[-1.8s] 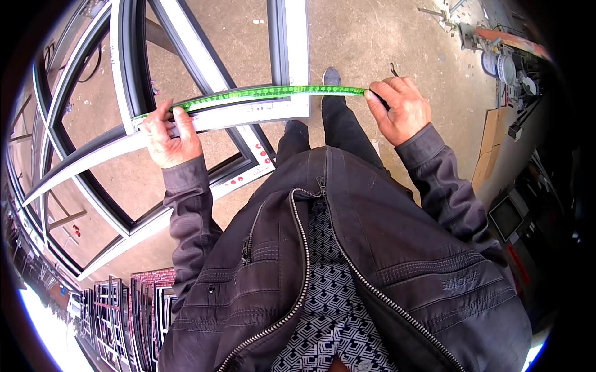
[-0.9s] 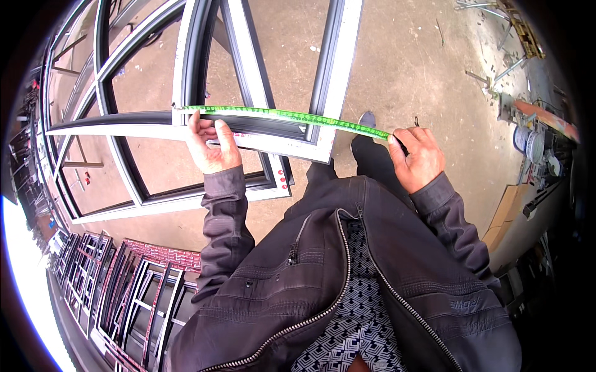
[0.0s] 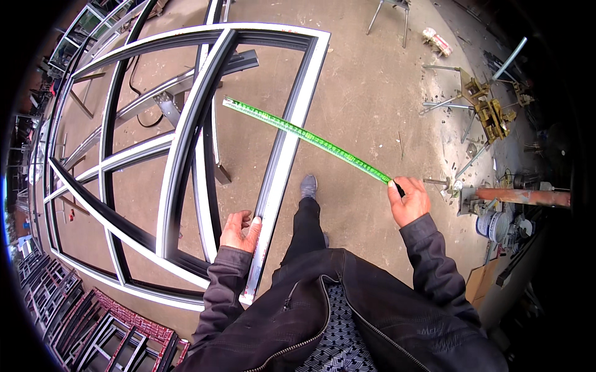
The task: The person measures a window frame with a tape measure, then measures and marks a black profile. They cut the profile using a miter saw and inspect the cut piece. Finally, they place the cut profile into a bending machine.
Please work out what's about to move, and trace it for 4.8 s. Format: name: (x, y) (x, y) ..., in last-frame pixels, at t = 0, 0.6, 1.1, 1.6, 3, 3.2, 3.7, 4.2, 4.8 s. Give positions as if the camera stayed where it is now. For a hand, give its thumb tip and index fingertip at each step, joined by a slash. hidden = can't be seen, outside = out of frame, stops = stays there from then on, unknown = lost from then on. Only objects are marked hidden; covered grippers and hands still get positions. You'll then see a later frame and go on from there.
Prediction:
green tape measure: (315, 139) (306, 59) (301, 54) (302, 52) (303, 48) (323, 60) (425, 153) (468, 222) (475, 213)
left hand: (259, 221)/(248, 213) (314, 120)/(293, 113) (321, 113)/(299, 104) (323, 103)/(301, 94) (283, 71)/(283, 75) (287, 79)/(284, 79) (422, 142)/(417, 145) (475, 201)/(468, 205) (479, 195)/(474, 200)
right hand: (392, 185)/(396, 182) (374, 80)/(378, 81) (370, 65)/(374, 66) (369, 65)/(373, 66) (370, 77)/(372, 78) (386, 109)/(386, 110) (436, 220)/(434, 219) (450, 277)/(449, 275) (460, 269)/(459, 268)

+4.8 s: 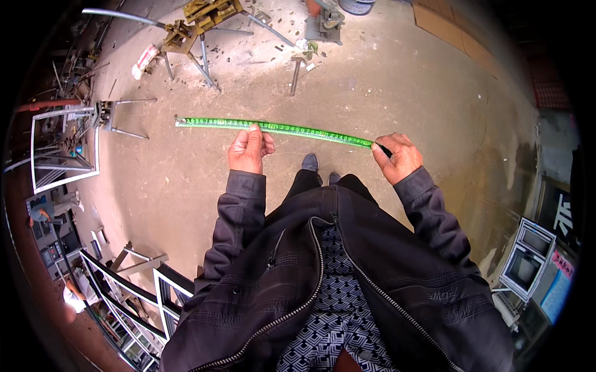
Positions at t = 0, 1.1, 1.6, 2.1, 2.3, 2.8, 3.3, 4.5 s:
green tape measure: (284, 128) (169, 266) (161, 269) (160, 270) (160, 269) (160, 268) (160, 269) (160, 277)
left hand: (255, 124)/(266, 130) (167, 285)/(172, 278) (162, 283)/(165, 278) (161, 288)/(163, 282) stops
right hand: (376, 149)/(378, 144) (176, 230)/(175, 222) (158, 240)/(158, 234) (157, 240)/(157, 234) (157, 239)/(158, 233) (158, 238)/(157, 232) (158, 240)/(158, 234) (157, 259)/(157, 252)

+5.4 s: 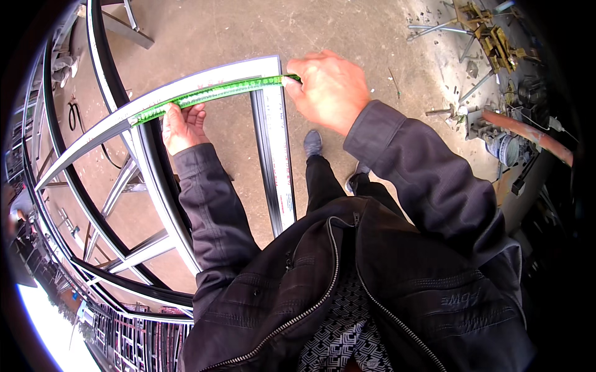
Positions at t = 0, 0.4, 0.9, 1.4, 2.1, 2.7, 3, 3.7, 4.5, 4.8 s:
green tape measure: (214, 91) (283, 89) (465, 165) (458, 230) (458, 239) (498, 237) (497, 242) (520, 222) (548, 177) (540, 170)
left hand: (169, 105)/(178, 97) (202, 92)/(216, 84) (457, 140)/(451, 142) (454, 161)/(446, 161) (502, 185)/(499, 183) (507, 189)/(503, 187) (523, 195)/(520, 195) (527, 199)/(525, 200) (539, 181)/(537, 181) (529, 180)/(527, 181)
right hand: (293, 83)/(296, 77) (374, 103)/(381, 102) (473, 197)/(470, 195) (445, 252)/(438, 254) (451, 246)/(445, 247) (489, 246)/(486, 248) (493, 248)/(490, 251) (515, 234)/(512, 237) (547, 191)/(546, 191) (542, 175)/(542, 175)

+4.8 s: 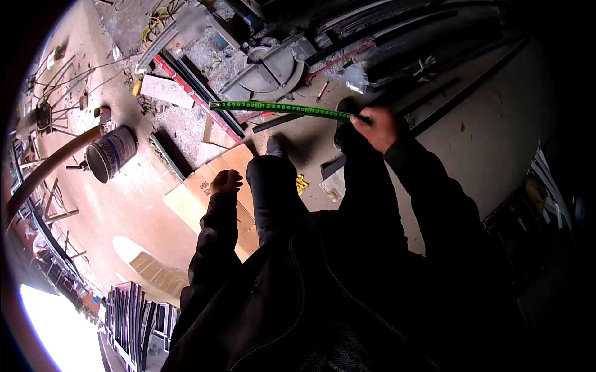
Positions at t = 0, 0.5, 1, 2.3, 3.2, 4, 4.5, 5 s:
green tape measure: (289, 109) (287, 95) (273, 102) (266, 68) (277, 54) stops
short black profile: (277, 122) (277, 122) (283, 120) (217, 106) (230, 84) (231, 82) (230, 87) (243, 96)
left hand: (233, 169)/(237, 173) (286, 129)/(282, 124) (282, 124)/(282, 118) (228, 105)/(222, 103) (240, 81)/(240, 79) (240, 80)/(239, 79) (236, 91)/(227, 89) (251, 96)/(240, 93)
right hand: (352, 121)/(362, 118) (326, 89)/(333, 86) (309, 84)/(312, 78) (319, 77)/(326, 73) stops

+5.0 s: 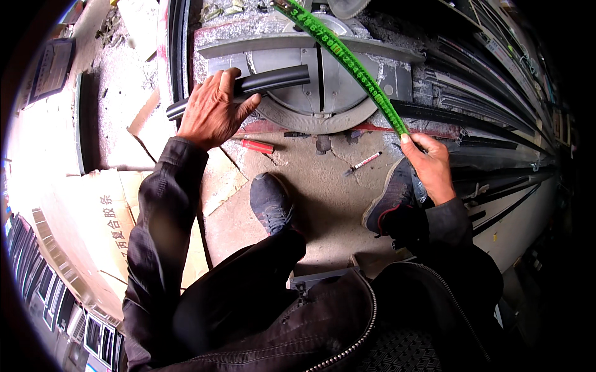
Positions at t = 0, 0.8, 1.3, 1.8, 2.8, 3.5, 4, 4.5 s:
green tape measure: (350, 61) (321, 65) (310, 63) (300, 62) (279, 76) stops
short black profile: (240, 86) (262, 85) (260, 84) (260, 82) (256, 78) (263, 78) stops
left hand: (256, 97)/(238, 76) (277, 94)/(268, 80) (280, 90)/(270, 76) (275, 93)/(268, 67) (270, 88)/(267, 61) (256, 88)/(255, 70) (256, 88)/(259, 71) (260, 90)/(259, 71)
right hand: (402, 139)/(402, 143) (389, 114)/(392, 119) (380, 103)/(387, 107) (374, 93)/(382, 98) (343, 79)/(358, 81) (338, 81)/(354, 83) (341, 83)/(354, 83) (350, 83)/(363, 83)

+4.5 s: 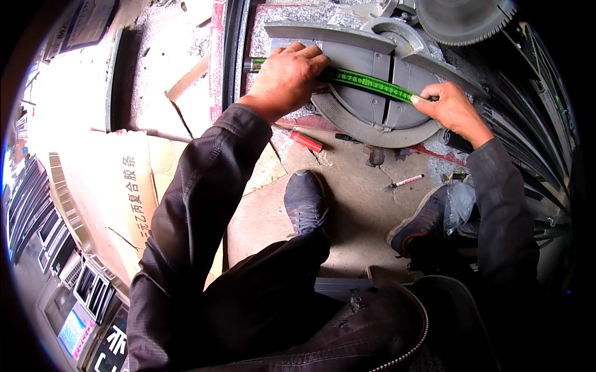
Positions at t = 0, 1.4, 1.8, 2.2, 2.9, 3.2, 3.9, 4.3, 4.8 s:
right hand: (415, 101)/(426, 104) (398, 100)/(412, 105) (396, 100)/(413, 108) (394, 98)/(415, 108) (397, 101)/(402, 101) stops

